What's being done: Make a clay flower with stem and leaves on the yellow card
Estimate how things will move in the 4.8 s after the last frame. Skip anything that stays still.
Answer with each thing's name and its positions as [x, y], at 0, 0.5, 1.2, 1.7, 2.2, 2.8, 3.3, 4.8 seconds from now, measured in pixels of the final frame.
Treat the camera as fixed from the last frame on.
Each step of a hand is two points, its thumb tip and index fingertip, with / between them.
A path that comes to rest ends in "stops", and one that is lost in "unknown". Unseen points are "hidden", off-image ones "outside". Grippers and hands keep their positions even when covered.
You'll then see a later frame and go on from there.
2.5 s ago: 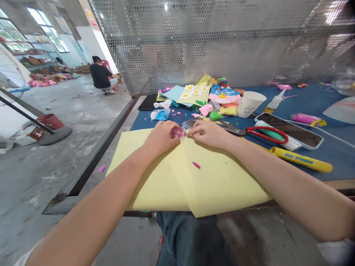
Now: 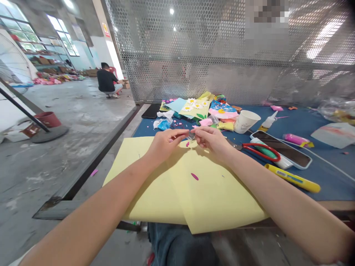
magenta clay petal: hidden hidden hidden hidden hidden [196, 129] [188, 138] [189, 137]
left hand: [185, 135]/[189, 133] [187, 136]/[188, 139] [172, 144]/[174, 138] [181, 144]/[180, 143] [177, 140]/[178, 141] [180, 145]/[175, 135] [192, 139]/[191, 139] [189, 137]/[188, 140]
right hand: [194, 131]/[191, 134] [191, 139]/[187, 134] [193, 138]/[192, 139] [188, 143]/[185, 143] [192, 139]/[192, 140] [194, 131]/[196, 136] [187, 139]/[189, 142] [193, 138]/[187, 134]

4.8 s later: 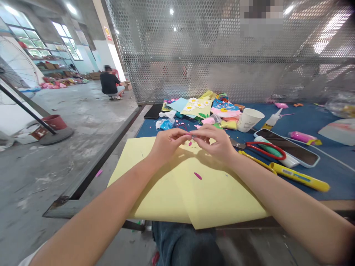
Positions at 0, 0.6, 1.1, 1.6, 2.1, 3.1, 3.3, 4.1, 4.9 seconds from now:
left hand: [191, 136]/[191, 139] [196, 139]/[196, 142] [195, 139]/[195, 142] [196, 138]/[193, 142] [198, 139]/[195, 144] [195, 138]/[192, 133] [193, 136]/[191, 133] [191, 136]/[191, 133] [192, 140]/[193, 129]

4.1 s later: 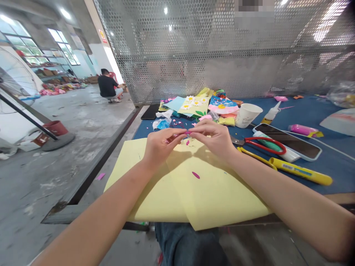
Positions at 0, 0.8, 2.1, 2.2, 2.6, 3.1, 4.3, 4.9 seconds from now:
left hand: [186, 136]/[187, 132] [188, 139]/[188, 128] [192, 136]/[191, 140] [192, 137]/[191, 140] [193, 139]/[192, 132] [187, 135]/[187, 133] [190, 140]/[188, 131] [185, 135]/[186, 133]

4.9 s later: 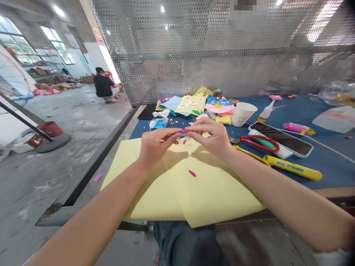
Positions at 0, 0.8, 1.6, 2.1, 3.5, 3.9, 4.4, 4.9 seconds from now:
magenta clay petal: [192, 174] [192, 174] [192, 174] [192, 174] [192, 174] [192, 174] [194, 173] [194, 166]
magenta clay petal: [184, 132] [184, 133] [183, 135] [184, 135] [200, 170] [199, 165] [197, 159] [195, 161]
left hand: [181, 135]/[182, 132] [184, 138]/[184, 134] [185, 139]/[186, 136] [187, 141]/[186, 135] [182, 149]/[186, 154] [187, 156]/[189, 158] [192, 173]/[192, 175] [193, 163]/[188, 164]
right hand: [188, 133]/[184, 131] [187, 135]/[185, 134] [188, 136]/[185, 136] [187, 136]/[185, 134] [202, 171]/[201, 172] [202, 164]/[200, 168] [200, 159]/[202, 162] [198, 160]/[199, 164]

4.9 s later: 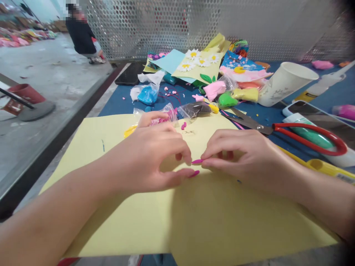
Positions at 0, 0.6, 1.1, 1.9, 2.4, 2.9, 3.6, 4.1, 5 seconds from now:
magenta clay petal: [197, 162] [192, 164] [196, 166] [192, 170] [192, 170] [191, 170] [194, 169] [192, 168] [191, 167]
left hand: [193, 169]/[185, 166] [190, 164]/[184, 168] [186, 174]/[184, 168] [186, 166]/[179, 173] [187, 170]/[184, 170] [186, 168]/[182, 173] [188, 173]/[187, 171] [191, 167]/[185, 168] [191, 175]/[185, 170]
right hand: [202, 161]/[203, 166] [198, 166]/[195, 165] [204, 165]/[199, 169] [199, 179]/[194, 183] [202, 175]/[198, 180] [202, 173]/[197, 178] [203, 171]/[199, 175] [203, 172]/[198, 176] [200, 170]/[194, 166]

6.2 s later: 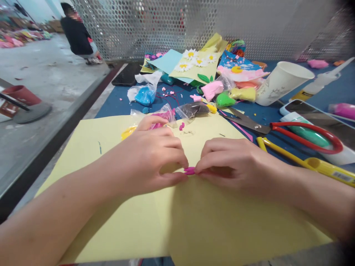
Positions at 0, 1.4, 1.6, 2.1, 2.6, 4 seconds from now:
clear bag of magenta clay: [161, 116] [165, 119] [181, 126] [164, 119] [150, 115] hidden
small magenta clay piece: hidden hidden hidden [220, 121] [203, 144] [187, 153]
left hand: [190, 171]/[180, 173] [165, 121]/[163, 122] [180, 126]/[180, 128] [164, 116]/[163, 123] [205, 150]/[208, 142] [198, 135]/[182, 136]
right hand: [204, 170]/[193, 177] [203, 143]/[190, 132] [204, 135]/[195, 124] [223, 119]/[223, 124] [200, 147]/[197, 145] [207, 137]/[192, 130]

